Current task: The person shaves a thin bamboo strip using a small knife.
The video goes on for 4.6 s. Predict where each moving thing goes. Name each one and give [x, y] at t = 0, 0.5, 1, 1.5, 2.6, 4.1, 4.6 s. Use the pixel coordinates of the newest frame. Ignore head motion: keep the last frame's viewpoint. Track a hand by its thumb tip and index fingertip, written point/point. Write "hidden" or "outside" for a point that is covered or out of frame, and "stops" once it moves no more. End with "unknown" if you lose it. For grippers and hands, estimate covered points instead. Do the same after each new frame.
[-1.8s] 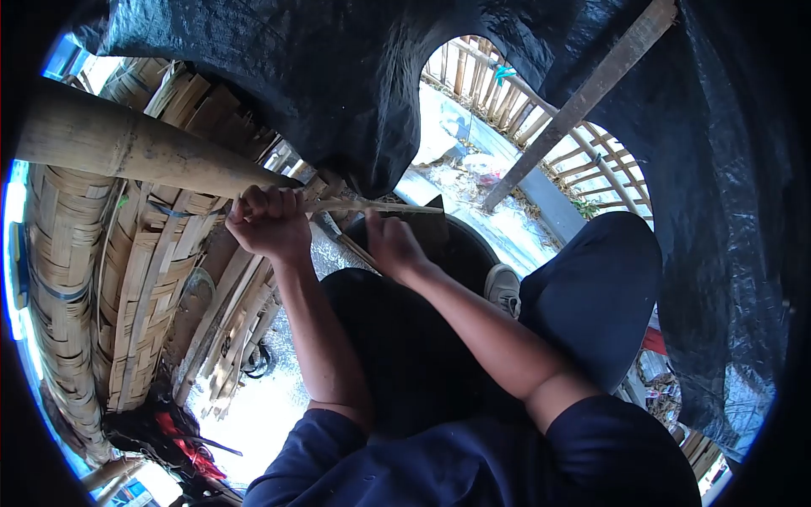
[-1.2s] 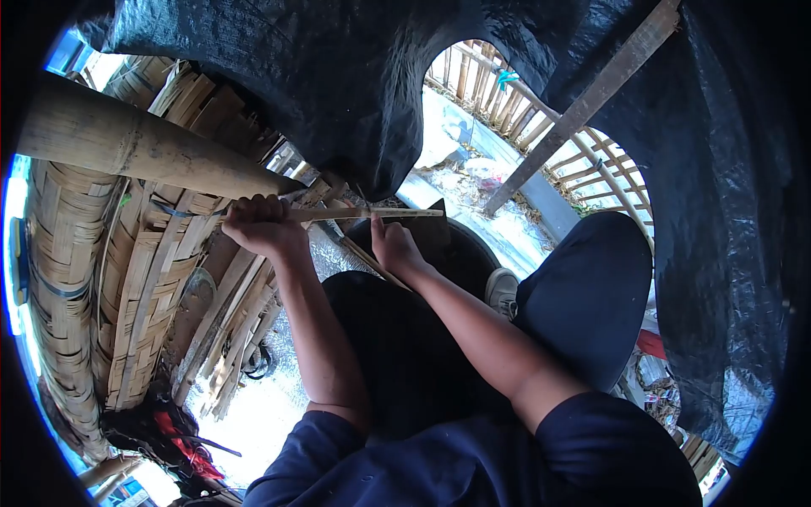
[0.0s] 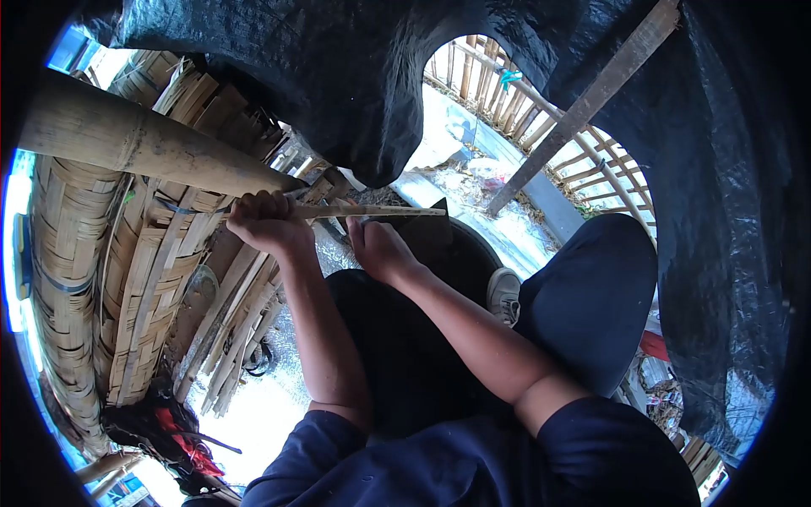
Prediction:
small knife: [348, 215] [386, 210] [352, 213] [404, 212] [374, 211] [380, 210] [369, 206]
right hand: [356, 217]/[369, 248] [390, 217]/[402, 242] [360, 220]/[373, 247] [398, 216]/[405, 240] [379, 220]/[387, 242] [381, 215]/[390, 236] [370, 216]/[378, 242]

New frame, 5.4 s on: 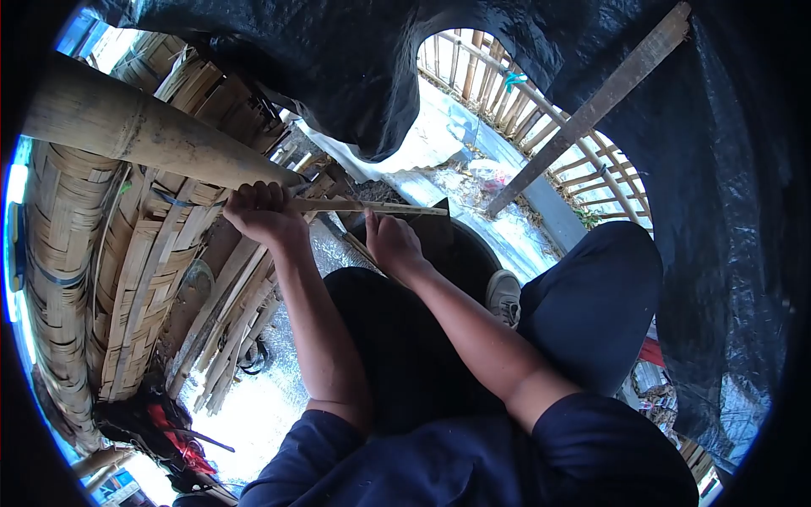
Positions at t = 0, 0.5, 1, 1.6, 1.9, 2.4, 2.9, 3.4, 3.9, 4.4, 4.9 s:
small knife: [365, 208] [377, 204] [383, 201] [357, 202] [384, 204] [381, 208] [384, 207] [377, 206] [356, 212] [377, 208] [376, 209]
left hand: [235, 191]/[252, 208] [252, 185]/[270, 201] [244, 176]/[267, 198] [233, 186]/[263, 197] [232, 182]/[260, 197] [229, 181]/[262, 189] [226, 184]/[258, 199] [216, 198]/[244, 210] stops
right hand: [371, 211]/[380, 239] [381, 212]/[387, 234] [383, 204]/[385, 232] [373, 209]/[377, 238] [388, 210]/[392, 236] [377, 213]/[379, 230] [387, 210]/[386, 226] [379, 211]/[381, 230] [361, 214]/[369, 234] [379, 217]/[384, 235] [377, 216]/[382, 234]

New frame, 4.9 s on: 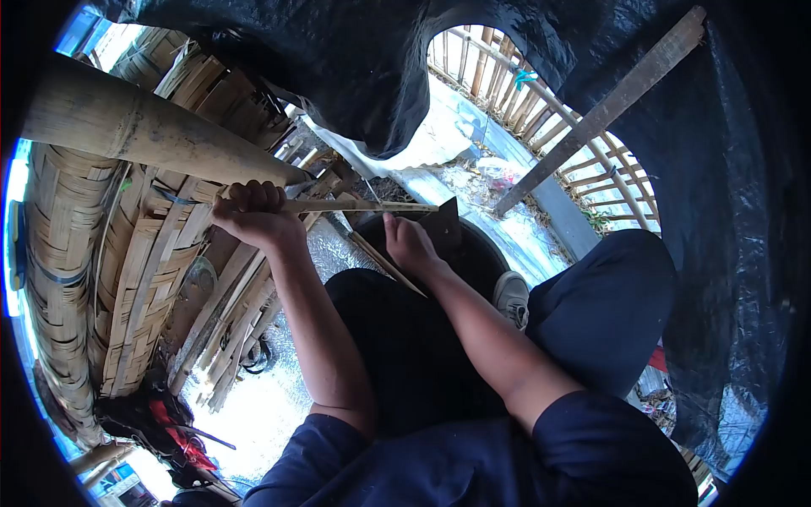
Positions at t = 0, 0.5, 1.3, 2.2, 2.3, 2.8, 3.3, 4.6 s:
small knife: [384, 209] [383, 205] [394, 204] [406, 207] [429, 215] [403, 208] [381, 206] [433, 213]
right hand: [384, 217]/[389, 234] [386, 215]/[392, 235] [400, 214]/[406, 235] [406, 215]/[409, 232] [430, 217]/[431, 235] [404, 203]/[407, 226] [384, 207]/[392, 231] [424, 219]/[429, 221]

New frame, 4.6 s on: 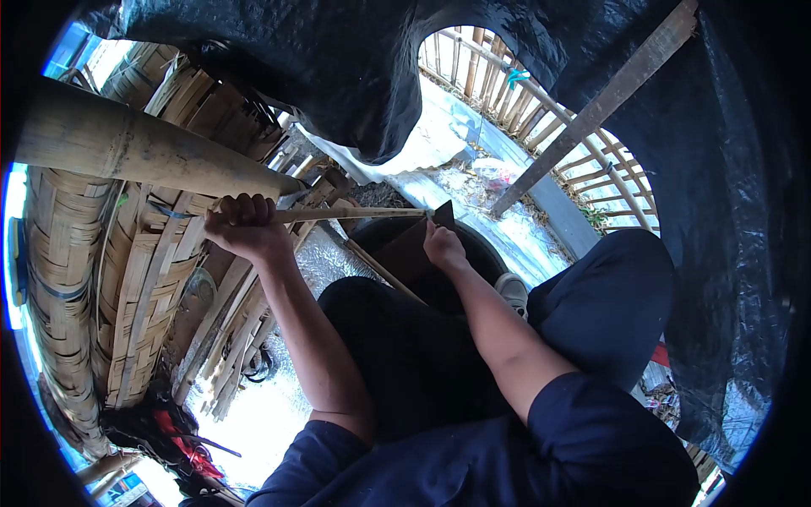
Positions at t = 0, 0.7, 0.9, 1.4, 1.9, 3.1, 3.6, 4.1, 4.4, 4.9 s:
thin bamboo strip: [322, 213] [322, 212] [322, 210] [323, 213] [325, 211] [325, 211] [327, 208] [329, 206] [328, 207] [339, 224]
small knife: [428, 218] [434, 220] [398, 209] [395, 210] [406, 216] [423, 217] [399, 214] [395, 208] [433, 224] [438, 213]
left hand: [207, 209]/[234, 221] [211, 209]/[235, 221] [213, 201]/[237, 215] [210, 205]/[237, 216] [212, 205]/[244, 214] [210, 212]/[238, 218] [213, 206]/[242, 213] [215, 200]/[245, 212] [207, 202]/[241, 210] [221, 207]/[257, 206]
right hand: [419, 224]/[424, 226] [435, 225]/[440, 244] [404, 221]/[411, 228] [397, 221]/[404, 229] [401, 219]/[409, 225] [420, 211]/[425, 227] [404, 207]/[399, 236] [401, 210]/[405, 231] [435, 223]/[432, 244] [442, 211]/[434, 236]

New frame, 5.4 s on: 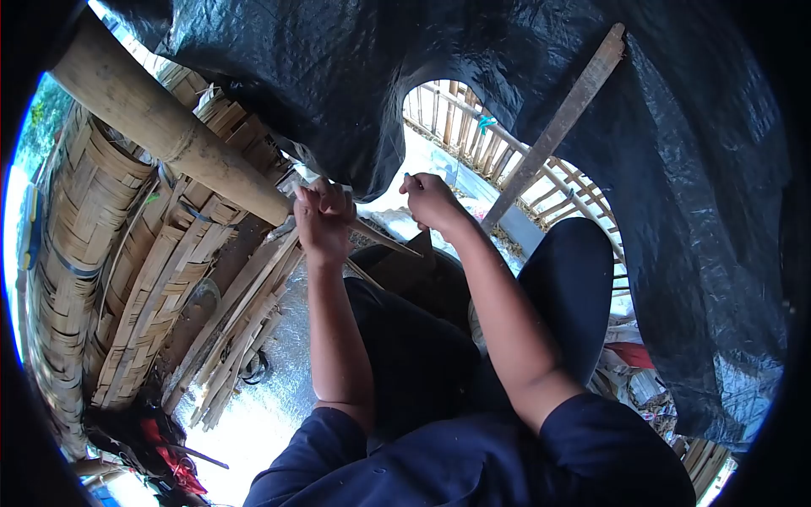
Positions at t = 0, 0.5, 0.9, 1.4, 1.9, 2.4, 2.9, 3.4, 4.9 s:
thin bamboo strip: [364, 228] [388, 230] [394, 210] [372, 207] [353, 217] [346, 225] [349, 224] stops
small knife: [407, 179] [394, 227] [401, 214] [397, 232] [374, 234] [374, 241] [376, 235] [382, 237] [382, 240]
left hand: [289, 190]/[325, 208] [333, 187]/[358, 218] [343, 157]/[367, 191] [304, 157]/[333, 183] [263, 185]/[295, 200] [253, 198]/[281, 209] [257, 193]/[287, 209] [267, 188]/[296, 209] [265, 191]/[294, 211]
right hand: [407, 179]/[405, 194] [403, 239]/[399, 249] [408, 228]/[403, 234] [400, 241]/[400, 246] [381, 245]/[383, 254] [375, 243]/[378, 250] [383, 239]/[382, 233] [384, 248]/[393, 258] [386, 259]/[393, 266]

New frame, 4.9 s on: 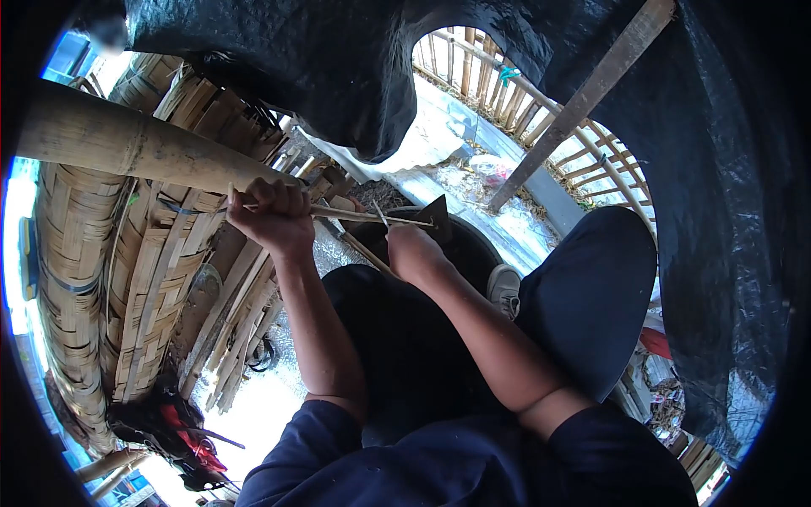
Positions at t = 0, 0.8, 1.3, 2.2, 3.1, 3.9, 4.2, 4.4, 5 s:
small knife: [385, 221] [384, 224] [397, 225] [364, 227] [380, 220] [386, 217] [401, 228] stops
left hand: [227, 191]/[265, 208] [219, 193]/[254, 207] [228, 185]/[266, 204] [212, 201]/[238, 210] [215, 192]/[244, 204] [222, 186]/[258, 203] [236, 177]/[273, 204] [245, 176]/[284, 205] [236, 177]/[274, 198]
right hand: [391, 243]/[400, 250] [390, 251]/[399, 256] [408, 246]/[412, 248] [370, 239]/[379, 240] [381, 224]/[387, 235] [384, 219]/[394, 227] [401, 235]/[412, 244] [402, 225]/[412, 233] [405, 237]/[414, 246]

